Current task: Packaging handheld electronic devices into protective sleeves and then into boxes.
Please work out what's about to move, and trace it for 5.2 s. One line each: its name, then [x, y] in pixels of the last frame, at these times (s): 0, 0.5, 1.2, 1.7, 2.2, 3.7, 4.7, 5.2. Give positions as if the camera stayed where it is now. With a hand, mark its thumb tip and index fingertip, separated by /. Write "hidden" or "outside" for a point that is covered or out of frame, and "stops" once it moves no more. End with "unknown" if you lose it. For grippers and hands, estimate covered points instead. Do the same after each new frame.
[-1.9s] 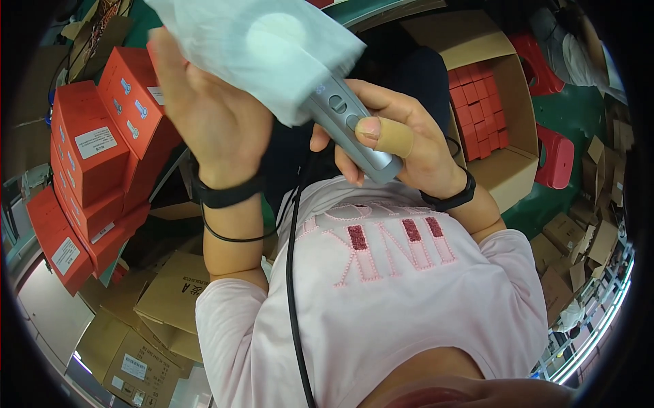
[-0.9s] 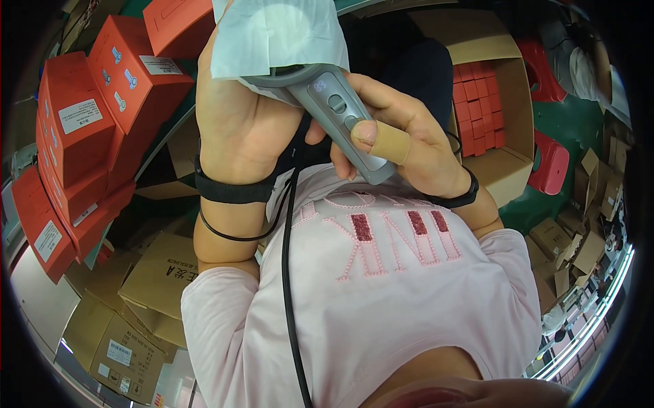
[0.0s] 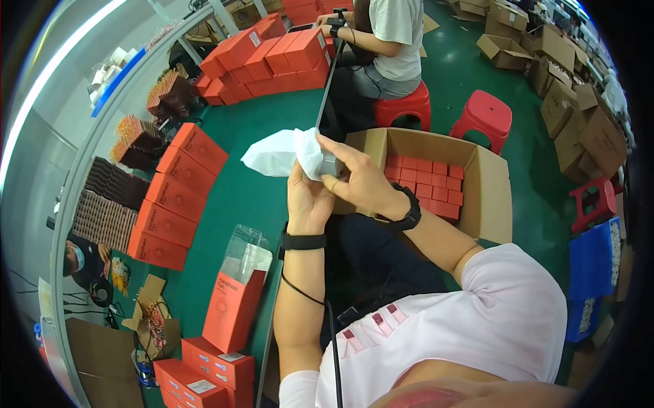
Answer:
gray handheld fan: [312, 161] [314, 163] [312, 116] hidden hidden hidden hidden hidden
white protective sleeve: [286, 154] [304, 167] [316, 105] [295, 30] hidden hidden hidden hidden
orange handheld fan box: [189, 386] [189, 386] [189, 386] [189, 386] [189, 386] [189, 386] [203, 308] [254, 264]
left hand: [300, 154]/[314, 143] [305, 154]/[319, 147] [336, 168]/[299, 150] [321, 289]/[312, 265] [323, 316]/[305, 283] [302, 374]/[283, 356] [290, 390]/[204, 402] [285, 268]/[259, 220]
right hand: [323, 180]/[318, 136] [321, 155]/[317, 147] [304, 131]/[303, 128] [296, 41]/[305, 31] [205, 203]/[183, 165] [153, 358]/[126, 346] [250, 322]/[214, 277] [304, 239]/[294, 212]

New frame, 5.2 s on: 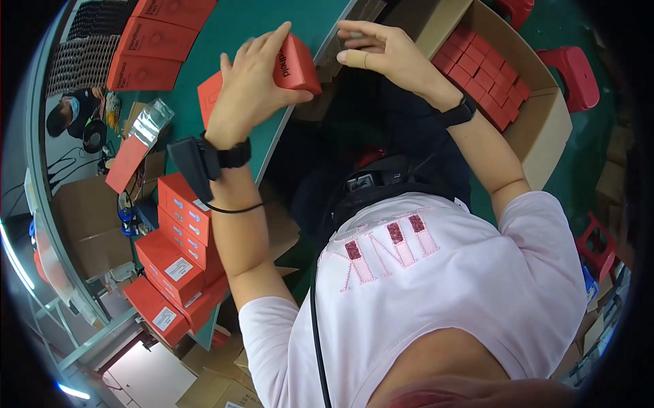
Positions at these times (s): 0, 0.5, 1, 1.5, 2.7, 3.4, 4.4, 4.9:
orange handheld fan box: [261, 82] [261, 100] [260, 106] [255, 104] [262, 113] [246, 112] [235, 114] [217, 102]
clear plastic tray: hidden hidden hidden hidden hidden hidden [268, 88] [257, 41]
left hand: [302, 94]/[280, 24] [314, 103]/[293, 53] [303, 116]/[283, 62] [298, 116]/[274, 62] [294, 135]/[275, 73] [274, 137]/[239, 78] [262, 135]/[227, 89] [232, 120]/[194, 83]
right hand: [340, 61]/[337, 24] [306, 83]/[305, 53] [295, 95]/[299, 60] [314, 77]/[307, 62] [315, 95]/[302, 81] [312, 97]/[291, 98] [270, 106]/[257, 90] [283, 6]/[277, 6]

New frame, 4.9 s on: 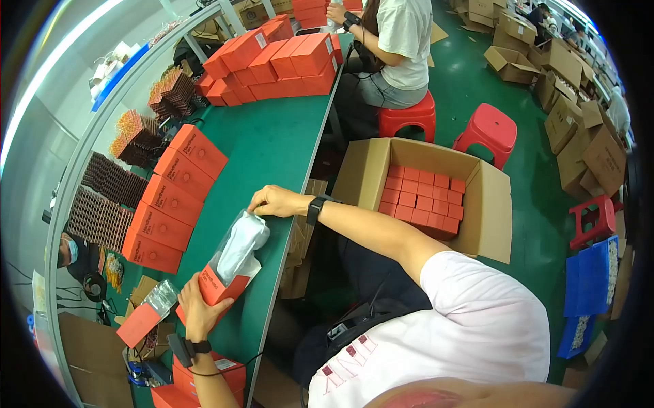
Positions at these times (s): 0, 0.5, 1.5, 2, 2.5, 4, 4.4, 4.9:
orange handheld fan box: [213, 291] [209, 293] [216, 288] [198, 323] stops
white protective sleeve: [243, 245] [233, 249] [225, 238] [241, 308] [255, 314] [236, 309] stops
left hand: [228, 305]/[193, 273] [237, 270]/[208, 243] [240, 267]/[217, 246] [175, 280]/[199, 266] [193, 303]/[197, 286] [214, 311]/[221, 297] [237, 308]/[228, 296] [254, 312]/[233, 298]
right hand: [250, 214]/[246, 214] [246, 238]/[245, 231] [215, 215]/[215, 220] [187, 250]/[182, 255] [304, 305]/[288, 304] [294, 318]/[275, 309] [292, 323]/[274, 309] [295, 324]/[276, 310]

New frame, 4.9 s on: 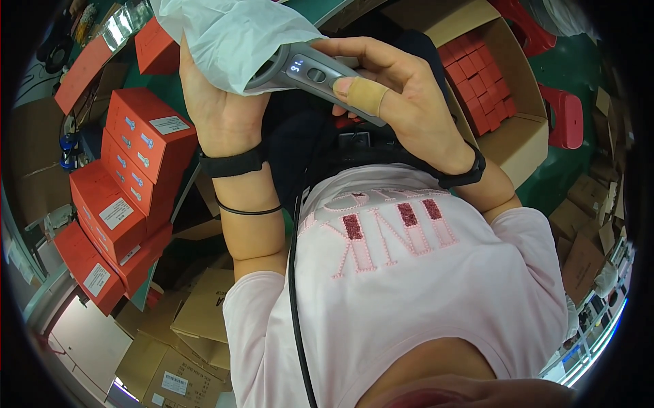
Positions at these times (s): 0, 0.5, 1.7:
white protective sleeve: [230, 39] outside outside
gray handheld fan: [305, 71] [325, 1] outside
left hand: [261, 47]/[240, 15] [344, 4]/outside outside
right hand: [339, 89]/[314, 50] [390, 15]/[355, 14] [367, 48]/outside

